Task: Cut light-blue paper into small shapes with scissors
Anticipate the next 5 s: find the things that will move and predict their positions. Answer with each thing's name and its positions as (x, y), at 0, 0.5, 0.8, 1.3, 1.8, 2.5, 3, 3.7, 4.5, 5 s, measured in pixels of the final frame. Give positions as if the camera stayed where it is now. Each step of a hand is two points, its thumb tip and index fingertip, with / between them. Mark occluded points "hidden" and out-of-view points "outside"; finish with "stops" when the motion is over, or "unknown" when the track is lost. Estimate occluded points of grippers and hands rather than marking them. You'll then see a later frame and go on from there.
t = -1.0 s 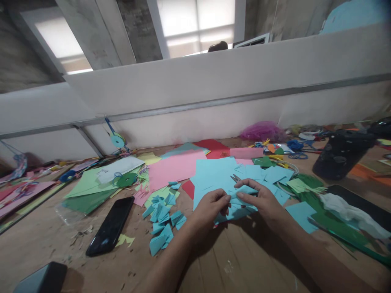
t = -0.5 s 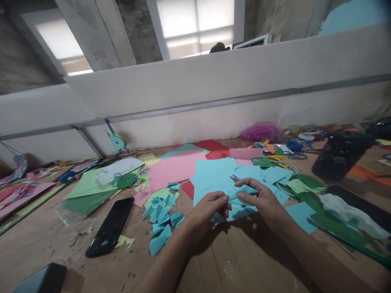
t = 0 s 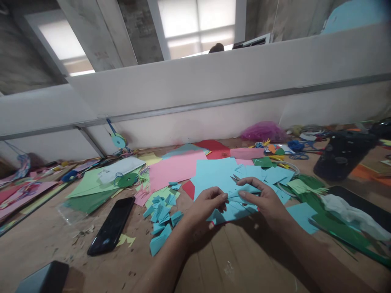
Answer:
small metal scissors: (238, 181) (238, 179) hidden hidden hidden hidden (243, 188) (247, 187) (242, 188) (244, 189)
folded light-blue paper piece: (243, 191) (241, 192) (236, 182) (244, 182) (246, 183) (247, 187) (250, 190) (253, 196) (247, 197) (247, 201)
left hand: (230, 194)/(226, 203) (234, 197)/(231, 204) (230, 186)/(226, 193) (241, 190)/(235, 196) (247, 187)/(240, 194) (245, 197)/(241, 204) (246, 199)/(243, 206) (245, 199)/(247, 207) (249, 201)/(242, 206) (247, 201)/(240, 206)
right hand: (239, 192)/(240, 186) (238, 195)/(237, 187) (242, 187)/(243, 184) (249, 184)/(254, 188) (245, 189)/(248, 192) (242, 191)/(247, 195) (243, 190)/(249, 195) (250, 184)/(251, 189) (243, 191)/(248, 194) (246, 190)/(249, 196)

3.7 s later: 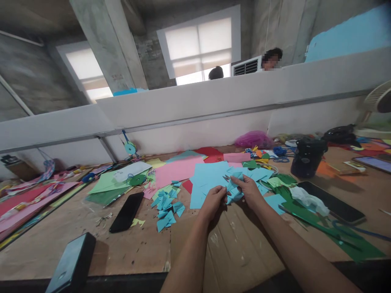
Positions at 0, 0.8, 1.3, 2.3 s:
small metal scissors: (229, 179) (226, 181) (228, 181) (231, 207)
folded light-blue paper piece: (233, 186) (230, 187) (230, 190) (226, 179)
left hand: (228, 187)/(230, 195) (230, 188)/(226, 194) (229, 189)/(225, 194) (227, 180)/(224, 188)
right hand: (231, 176)/(234, 181) (226, 182)/(232, 186) (228, 181)/(232, 187) (231, 206)/(231, 204)

